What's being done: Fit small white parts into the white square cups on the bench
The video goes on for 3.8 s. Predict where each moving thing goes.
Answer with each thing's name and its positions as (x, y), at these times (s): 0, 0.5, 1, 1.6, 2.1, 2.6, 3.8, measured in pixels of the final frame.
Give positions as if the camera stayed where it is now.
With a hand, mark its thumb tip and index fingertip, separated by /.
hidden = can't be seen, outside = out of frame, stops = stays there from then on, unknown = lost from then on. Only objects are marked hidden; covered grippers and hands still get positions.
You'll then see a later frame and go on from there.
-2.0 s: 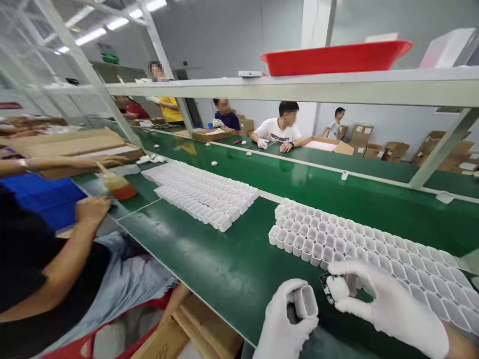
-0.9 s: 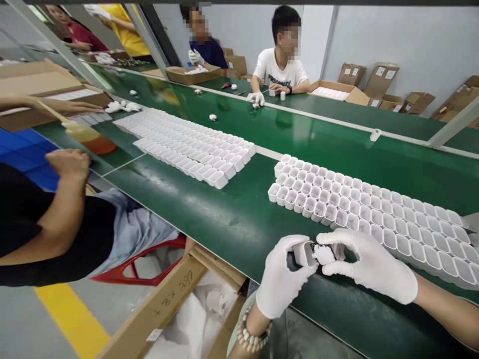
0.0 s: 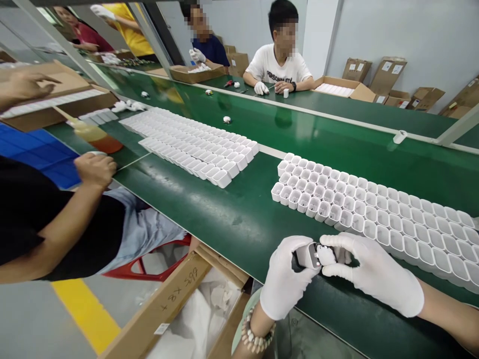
white square cup: (308, 256) (307, 257) (307, 255) (315, 270) (316, 274) (338, 245) hidden
small white part with circuit board: (326, 256) (322, 255) (314, 255) hidden hidden hidden hidden
left hand: (314, 263)/(311, 244) (307, 264)/(313, 244) (313, 263)/(307, 242) (319, 270)/(318, 244) (331, 283)/(320, 270) (320, 267)/(311, 244) (310, 257)/(313, 249)
right hand: (324, 265)/(322, 260) (321, 267)/(334, 268) (318, 278)/(313, 249) (320, 273)/(317, 262) (317, 287)/(319, 272) (332, 233)/(340, 250) unknown

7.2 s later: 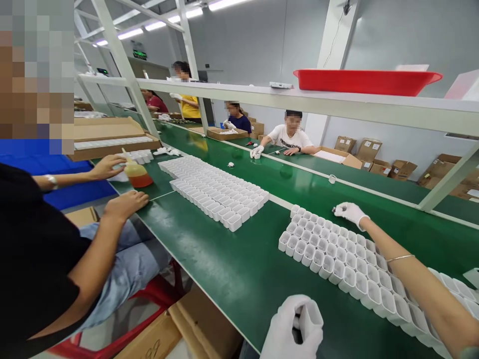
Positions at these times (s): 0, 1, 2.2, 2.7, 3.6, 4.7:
white square cup: (311, 319) (313, 326) (311, 325) (319, 344) (353, 277) hidden
small white part with circuit board: (338, 210) (333, 315) (322, 317) hidden hidden hidden
left hand: (301, 296)/(299, 287) (310, 336)/(318, 308) (310, 336)/(316, 306) (322, 358)/(318, 303) (317, 342)/(301, 288) (314, 331)/(309, 301)
right hand: (333, 201)/(334, 203) (338, 333)/(325, 317) (321, 337)/(314, 299) (326, 342)/(315, 331) (346, 265)/(352, 280) unknown

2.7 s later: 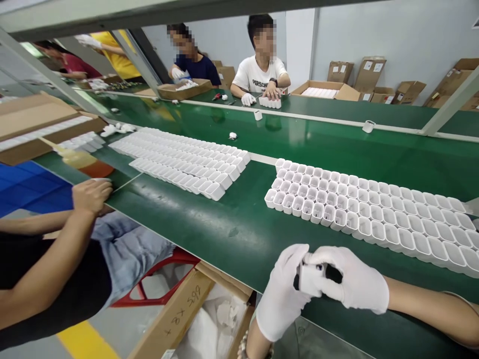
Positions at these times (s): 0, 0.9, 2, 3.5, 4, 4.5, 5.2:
white square cup: (310, 279) (341, 222) hidden (435, 170) stops
white square cup: hidden hidden hidden (282, 251) (294, 266) (297, 267) (301, 268)
small white part with circuit board: (233, 136) (233, 136) (233, 136) (233, 136) (233, 136) (233, 136) (299, 142)
left hand: (315, 286)/(307, 249) (309, 276)/(294, 236) (307, 268)/(302, 245) (295, 250)/(286, 237) (302, 272)/(295, 253) unknown
right hand: (315, 279)/(304, 271) (331, 213)/(338, 226) unknown

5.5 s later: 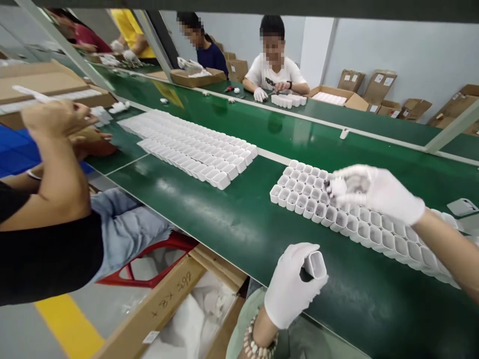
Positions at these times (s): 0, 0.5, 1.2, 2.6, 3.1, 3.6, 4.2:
small white part with circuit board: (336, 186) (335, 266) (333, 263) (329, 262) (326, 262) (334, 263) (330, 265)
left hand: (316, 275)/(317, 247) (319, 276)/(318, 255) (320, 274)/(320, 257) (316, 273)/(317, 255) stops
right hand: (335, 198)/(332, 180) (337, 276)/(323, 255) (337, 274)/(327, 268) (331, 273)/(333, 274) (319, 287)/(318, 251) (324, 270)/(330, 276) (322, 275)/(315, 262)

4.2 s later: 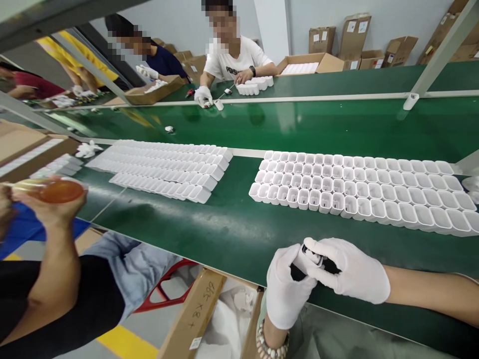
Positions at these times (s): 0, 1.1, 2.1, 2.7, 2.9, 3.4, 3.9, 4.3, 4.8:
white square cup: (305, 260) (307, 263) (315, 267) (319, 272) (319, 272) (319, 272) (311, 259) (308, 256) (319, 263)
small white part with circuit board: (312, 255) (307, 260) (316, 265) (320, 270) (319, 271) (320, 270) (315, 252) hidden hidden
left hand: (309, 264)/(302, 247) (320, 266)/(314, 247) (333, 277)/(326, 270) (332, 282)/(325, 276) (331, 283)/(324, 277) (332, 282)/(326, 274) (317, 266)/(306, 250) (311, 257)/(309, 245) (319, 268)/(322, 255)
right hand: (310, 265)/(304, 252) (314, 267)/(309, 261) (312, 257)/(309, 254) (315, 267)/(313, 261) (316, 267)/(312, 261) (315, 257)/(310, 257) (309, 263)/(313, 251) (310, 235)/(305, 271) (309, 253)/(309, 267)

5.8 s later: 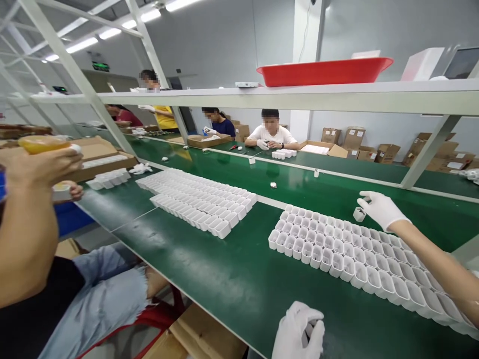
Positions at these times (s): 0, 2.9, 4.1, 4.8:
white square cup: hidden (298, 299) (303, 312) (307, 316)
small white part with circuit board: (273, 184) (301, 195) (324, 307) (323, 316)
left hand: (313, 320)/(320, 321) (299, 298)/(297, 285) (301, 325)/(308, 291) (304, 328)/(312, 296)
right hand: (358, 203)/(358, 199) (306, 186)/(306, 186) (325, 326)/(318, 301) (324, 334)/(316, 308)

